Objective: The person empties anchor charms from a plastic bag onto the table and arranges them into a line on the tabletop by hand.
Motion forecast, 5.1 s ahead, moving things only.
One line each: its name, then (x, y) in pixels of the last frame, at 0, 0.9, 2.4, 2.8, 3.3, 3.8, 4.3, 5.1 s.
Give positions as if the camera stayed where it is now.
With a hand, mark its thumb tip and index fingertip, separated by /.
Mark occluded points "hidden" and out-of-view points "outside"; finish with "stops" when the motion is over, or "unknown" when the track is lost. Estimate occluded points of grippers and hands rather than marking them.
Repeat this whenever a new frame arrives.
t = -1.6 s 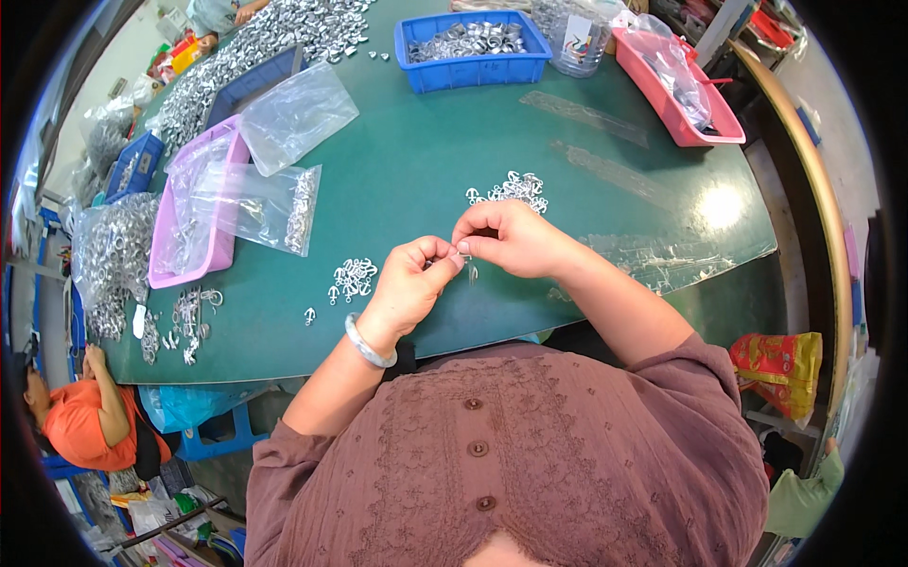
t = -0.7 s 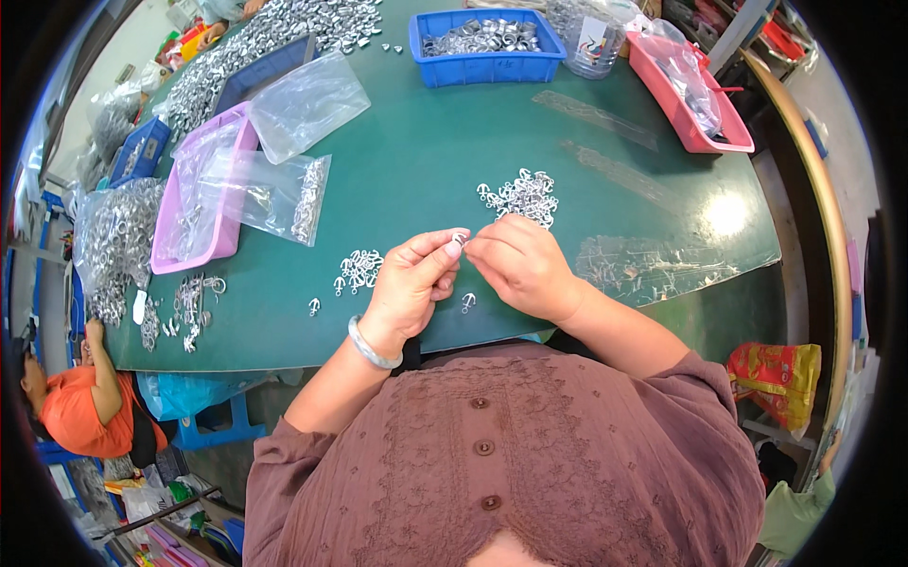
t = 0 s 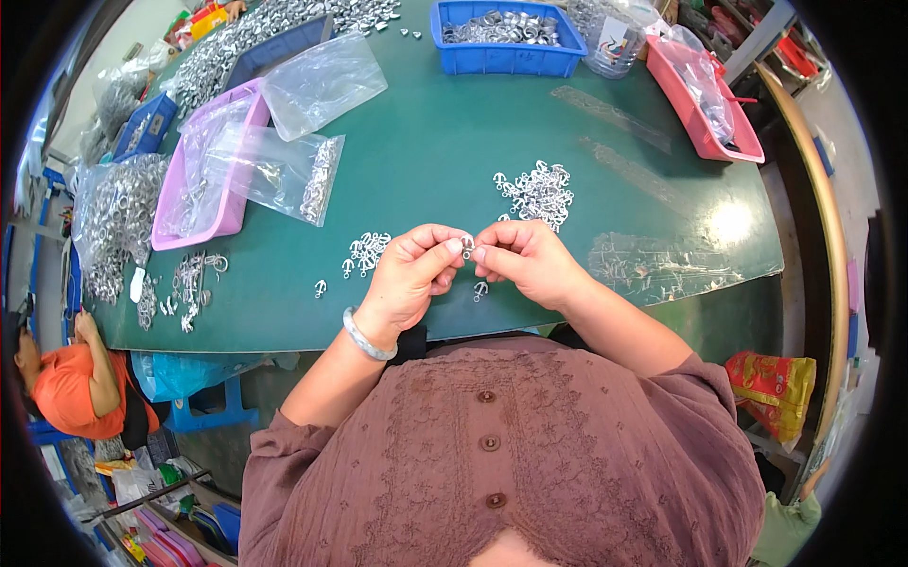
silver anchor charm: (480, 291) (480, 291) (472, 264) (478, 256) (475, 255) (471, 256) (455, 251) hidden
bunch of silver anchor charms: hidden (437, 275) (441, 298) (451, 296) (455, 288) (452, 281) (446, 275) (445, 266)
left hand: (455, 236)/(464, 236) (452, 238)/(459, 243) (462, 258)/(469, 265) (467, 253)/(482, 264) (461, 250)/(483, 257) (462, 245)/(480, 250) (456, 249)/(471, 237) (450, 227)/(463, 221)
right hand: (476, 248)/(472, 255) (526, 37)/(525, 49) (485, 264)/(476, 247) (487, 253)/(483, 251) (491, 246)/(481, 243) (520, 186)/(518, 179) (499, 180)/(502, 172) (480, 200)/(473, 206)

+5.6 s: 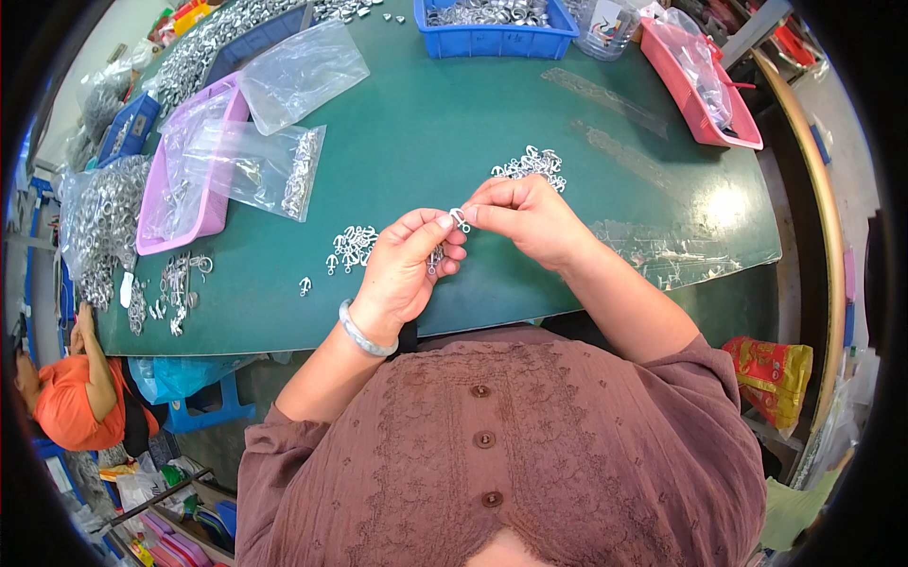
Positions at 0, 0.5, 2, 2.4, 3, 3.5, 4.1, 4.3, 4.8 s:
silver anchor charm: (460, 220) (460, 224) (472, 240) (472, 241) (472, 241) (471, 243) hidden hidden hidden
silver anchor charm: hidden hidden hidden (517, 223) (503, 228) (488, 232) (478, 236) (475, 239) (454, 261)
right hand: (470, 209)/(463, 215) (472, 215)/(466, 220) (488, 225)/(482, 220) (531, 230)/(528, 216) (533, 220)/(532, 217) (505, 239)/(509, 233) (489, 241)/(494, 211) (484, 248)/(485, 215) (463, 263)/(471, 253)

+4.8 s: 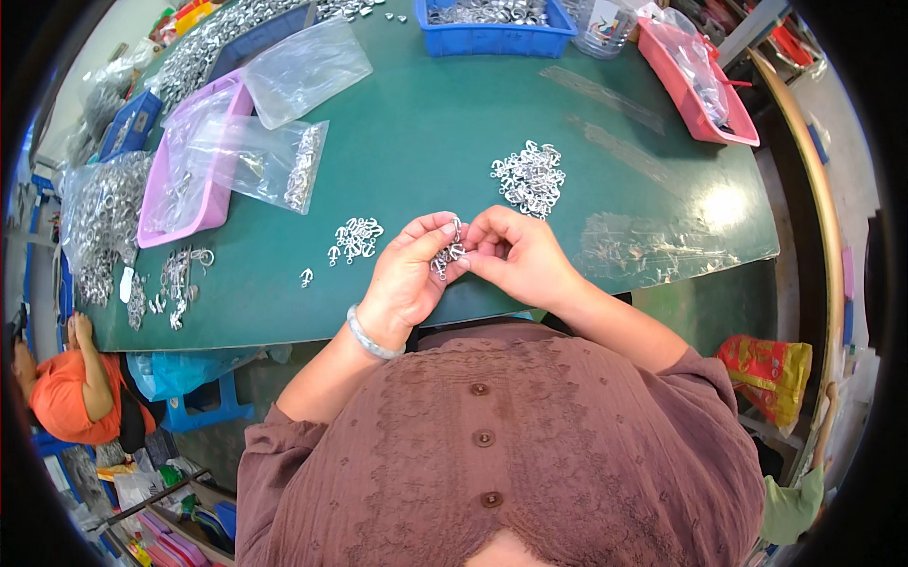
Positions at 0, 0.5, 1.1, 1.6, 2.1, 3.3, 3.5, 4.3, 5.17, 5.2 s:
bunch of silver anchor charms: (447, 257) (414, 232) hidden hidden hidden hidden hidden hidden hidden hidden
silver anchor charm: (458, 251) (463, 220) (427, 225) (293, 273) stops
silver anchor charm: hidden hidden hidden hidden hidden (509, 240) (481, 235) (286, 275) stops
left hand: (444, 219)/(448, 214) (435, 228)/(437, 209) (418, 239)/(416, 240) (285, 274)/(282, 284) (290, 263)/(289, 265) (504, 238)/(501, 229) (477, 238)/(470, 232) (265, 271)/(271, 268) (283, 261)/(280, 260) (281, 256)/(278, 254)
right hand: (468, 253)/(475, 243) (468, 209)/(470, 216) (435, 216)/(436, 222) (464, 225)/(462, 230) (554, 192)/(550, 180) (534, 215)/(532, 208) (522, 203)/(523, 195) (538, 192)/(541, 193) (527, 206)/(532, 203) (521, 208)/(528, 203)

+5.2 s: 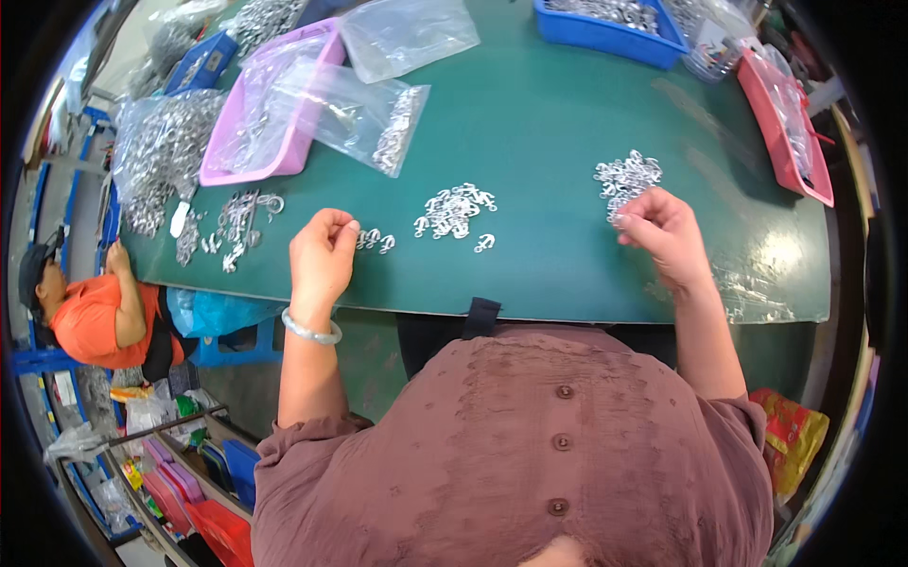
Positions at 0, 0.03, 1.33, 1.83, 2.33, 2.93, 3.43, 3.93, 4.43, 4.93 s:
silver anchor charm: (619, 220) (613, 221) (573, 238) (536, 244) (349, 241) stops
left hand: (358, 223)/(354, 222) (358, 218)/(354, 215) (561, 218)/(567, 216) (531, 235)/(534, 211) (332, 231)/(332, 223) (385, 282)/(384, 257) (389, 245)/(383, 234) (367, 273)/(361, 260) (369, 268)/(363, 255) (355, 261)/(347, 249)
right hand: (623, 216)/(628, 214) (617, 218)/(625, 214) (590, 243)/(588, 225) (579, 242)/(574, 222) (573, 236)/(565, 224) (564, 256)/(559, 244) (578, 258)/(573, 248) (589, 259)/(585, 249) (585, 260)/(581, 250) (593, 254)/(589, 246)

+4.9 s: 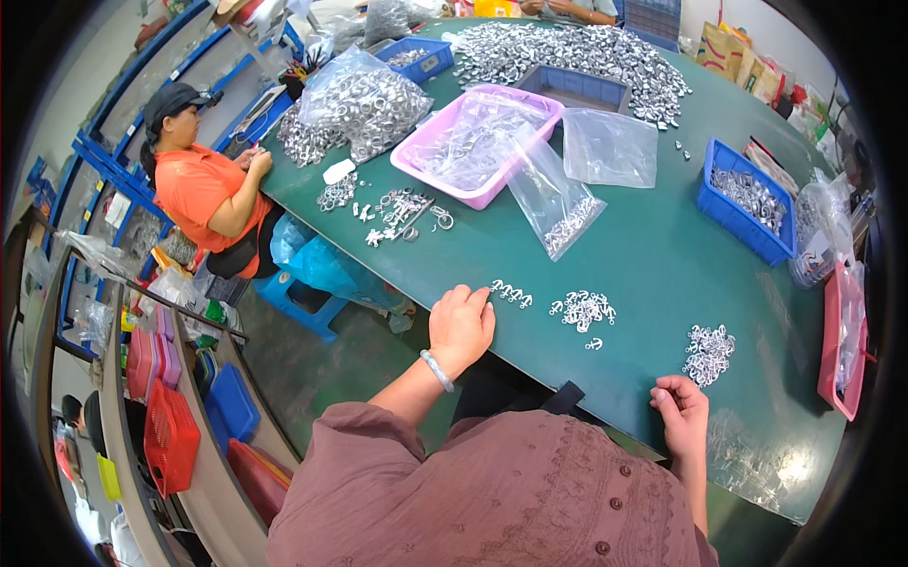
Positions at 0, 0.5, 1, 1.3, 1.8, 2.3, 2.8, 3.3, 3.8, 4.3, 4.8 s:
left hand: (487, 301)/(485, 288) (487, 304)/(488, 292) (489, 308)/(492, 298) (503, 315)/(505, 305) (540, 323)/(547, 305) (498, 321)/(499, 307) (530, 341)/(534, 331) (535, 348)/(537, 339) (534, 347)/(535, 338) (524, 343)/(528, 336) (540, 347)/(546, 341)

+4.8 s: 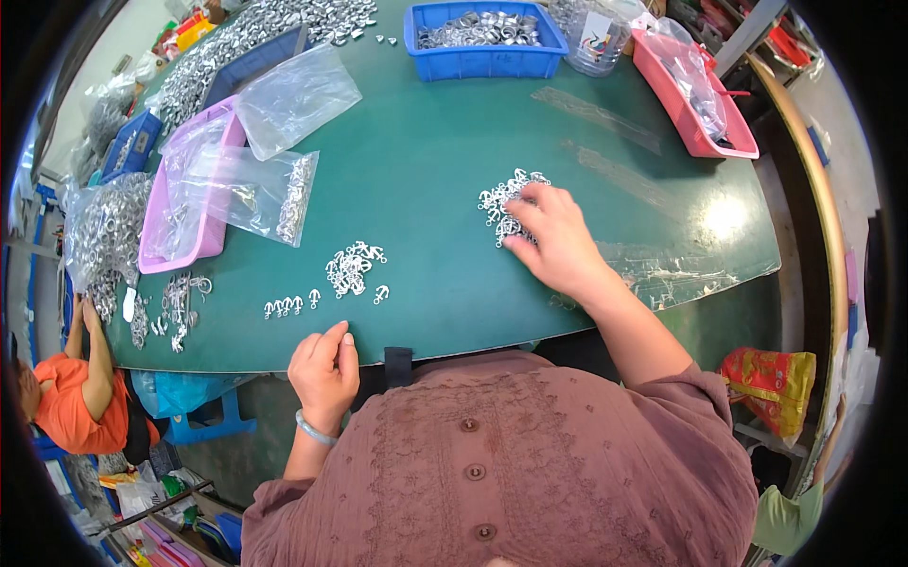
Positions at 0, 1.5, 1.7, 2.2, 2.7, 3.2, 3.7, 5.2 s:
silver anchor charm: hidden hidden (471, 224) (465, 232) (459, 241) (429, 277) (403, 287) (414, 287)
left hand: (344, 334)/(343, 325) (451, 266)/(452, 252) (447, 265)/(447, 253) (455, 232)/(457, 233) (441, 242)/(447, 246) (413, 266)/(412, 274) (407, 299)/(396, 260) (404, 318)/(401, 303)
right hand: (517, 234)/(514, 215) (477, 221)/(475, 219) (471, 211)/(469, 210) (474, 211)/(469, 216) (482, 209)/(480, 214) (505, 96)/(503, 90) (523, 189)/(528, 188) (456, 292)/(454, 288)

